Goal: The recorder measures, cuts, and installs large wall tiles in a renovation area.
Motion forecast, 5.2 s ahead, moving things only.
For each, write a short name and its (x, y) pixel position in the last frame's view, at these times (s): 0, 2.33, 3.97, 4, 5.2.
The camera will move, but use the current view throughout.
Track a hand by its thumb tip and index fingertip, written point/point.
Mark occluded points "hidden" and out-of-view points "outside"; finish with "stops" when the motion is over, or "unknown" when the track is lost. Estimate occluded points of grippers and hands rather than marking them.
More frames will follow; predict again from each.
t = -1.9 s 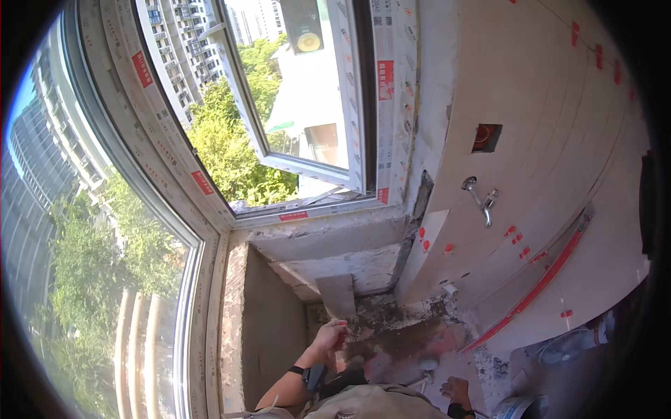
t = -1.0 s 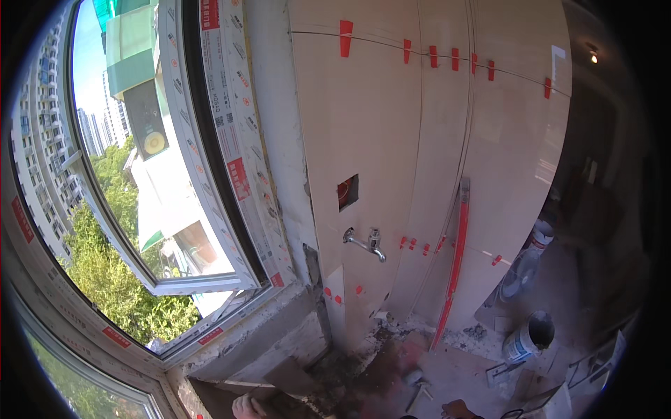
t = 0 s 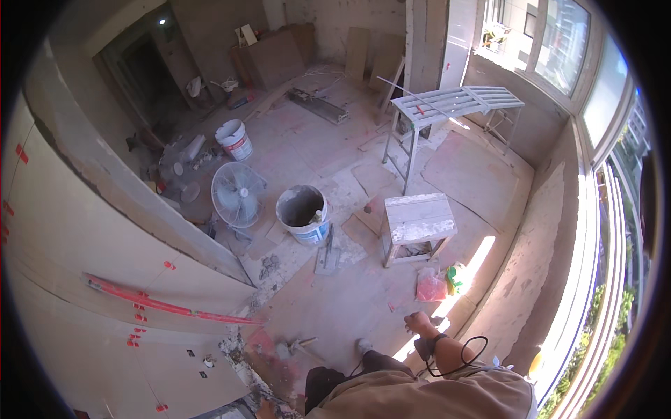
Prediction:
white measuring tape strip: (413, 96) (372, 75) outside outside hidden
left hand: (269, 399)/(272, 397) (286, 252)/(290, 259) outside outside outside
right hand: (406, 317)/(407, 322) (404, 116)/(406, 118) (283, 367)/(280, 363) (283, 368)/(281, 363) unknown

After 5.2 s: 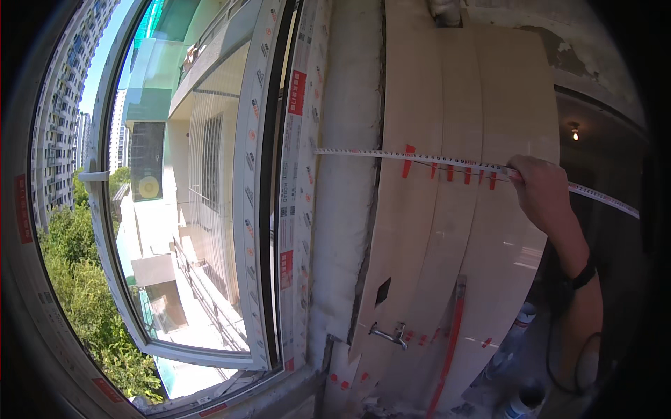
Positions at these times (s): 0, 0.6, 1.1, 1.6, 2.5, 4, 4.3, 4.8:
white measuring tape strip: (497, 170) (486, 173) (482, 174) (487, 175) (418, 394) (410, 393) stops
right hand: (518, 173)/(519, 169) (500, 173)/(506, 172) (501, 178)/(505, 174) (502, 179)/(505, 173) (434, 394)/(442, 396) (417, 393)/(425, 397) stops

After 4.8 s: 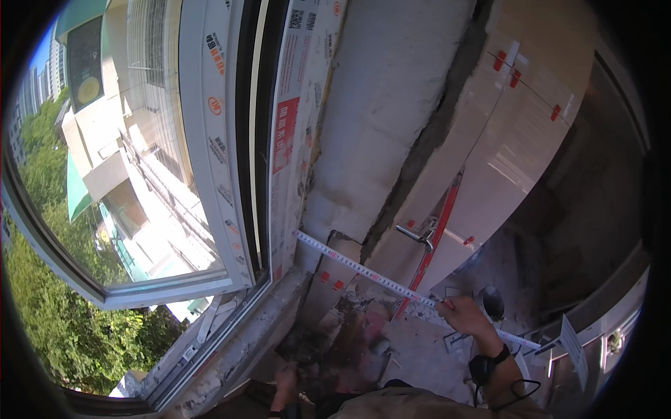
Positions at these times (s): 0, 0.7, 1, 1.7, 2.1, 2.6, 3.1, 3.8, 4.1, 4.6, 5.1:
white measuring tape strip: (426, 303) (424, 305) (423, 306) (423, 304) (518, 221) (585, 102) (591, 97) (592, 97) (592, 98) (596, 112) (523, 299)
left hand: (296, 361)/(300, 363) (292, 363)/(295, 366) (292, 362)/(296, 365) (292, 361)/(293, 364) (296, 352)/(295, 353) (299, 347)/(297, 347) (302, 343)/(299, 342) (305, 343)/(302, 341) (307, 343)/(304, 341) (308, 349)/(303, 346) (308, 369)/(306, 364)
right hand: (438, 303)/(445, 310) (435, 307)/(442, 317) (435, 308)/(442, 317) (437, 306)/(444, 316) (541, 244)/(540, 248) (597, 119)/(604, 131) (603, 111)/(605, 106) (604, 112)/(606, 106) (605, 114)/(607, 108) (605, 132)/(607, 126) (522, 302)/(515, 308)

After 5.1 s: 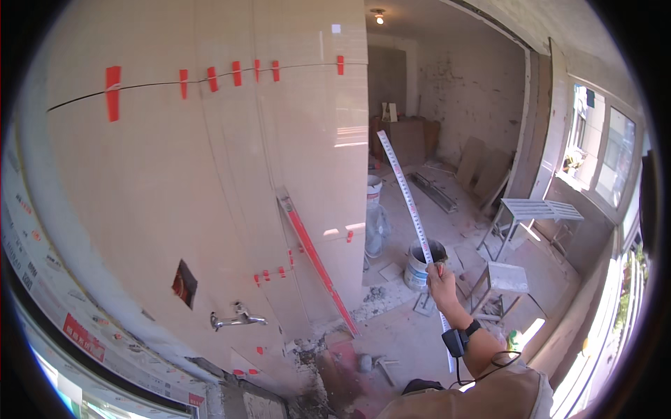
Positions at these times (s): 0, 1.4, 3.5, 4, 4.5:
white measuring tape strip: (429, 260) (515, 278) (437, 152) (422, 148) (430, 167)
left hand: outside (443, 246)/(442, 249) (442, 153)/(443, 155) (418, 148)/(418, 149) (420, 164)/(419, 165)
right hand: (429, 265)/(428, 274) (515, 286)/(514, 289) (446, 159)/(446, 162) (458, 165)/(459, 167) (462, 182)/(462, 186)

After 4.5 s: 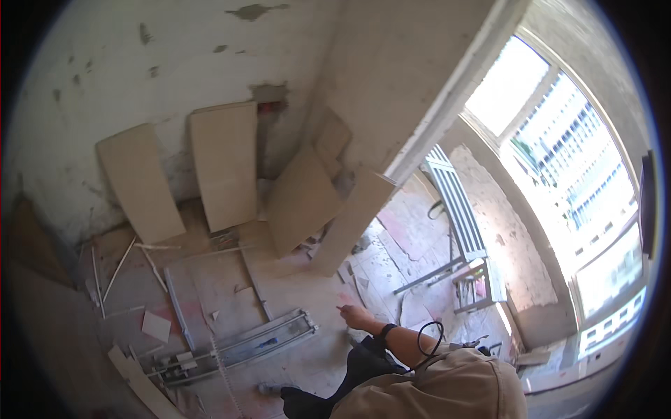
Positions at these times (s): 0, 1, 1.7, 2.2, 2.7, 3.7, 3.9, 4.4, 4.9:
white measuring tape strip: (225, 379) (315, 393) outside outside outside outside outside outside outside
left hand: (245, 417)/outside (334, 408)/(337, 413) outside outside outside outside outside outside outside
right hand: (341, 311)/(341, 311) (464, 261)/(463, 254) (348, 309)/(346, 306) (276, 319)/(276, 316) (219, 338)/(221, 335) (196, 355)/(185, 352) (198, 354)/(186, 356) (194, 355)/(185, 349) (197, 360)/(184, 360)

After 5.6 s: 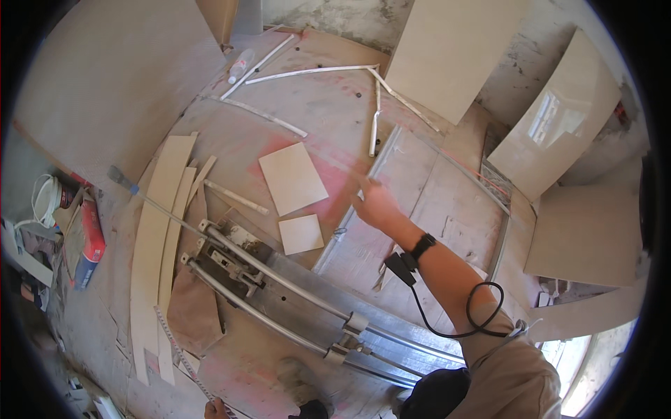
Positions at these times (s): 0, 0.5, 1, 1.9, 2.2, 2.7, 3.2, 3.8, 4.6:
white measuring tape strip: (197, 382) (207, 363) (210, 380) (218, 390) (217, 388) (211, 382) (210, 383) (194, 387) (207, 389)
metal guide stop of the tile cutter: (340, 233) (341, 233) (341, 230) (345, 232) (351, 229) (360, 210) (357, 209) (360, 212) (344, 242)
left hand: (218, 397)/(224, 404) (224, 382)/(228, 391) (227, 398)/(234, 406) (234, 400)/(240, 407) (233, 399)/(238, 406) (226, 399)/(233, 408) (225, 400)/(231, 406) (211, 406)/(217, 415) (220, 405)/(226, 415)
right hand: (353, 198)/(353, 181) (333, 237)/(343, 228) (338, 225)/(349, 222) (348, 228)/(351, 228) (353, 232)/(352, 215) (353, 216)/(359, 203) (346, 280)/(337, 275) (355, 222)/(362, 204) (340, 247)/(342, 236)

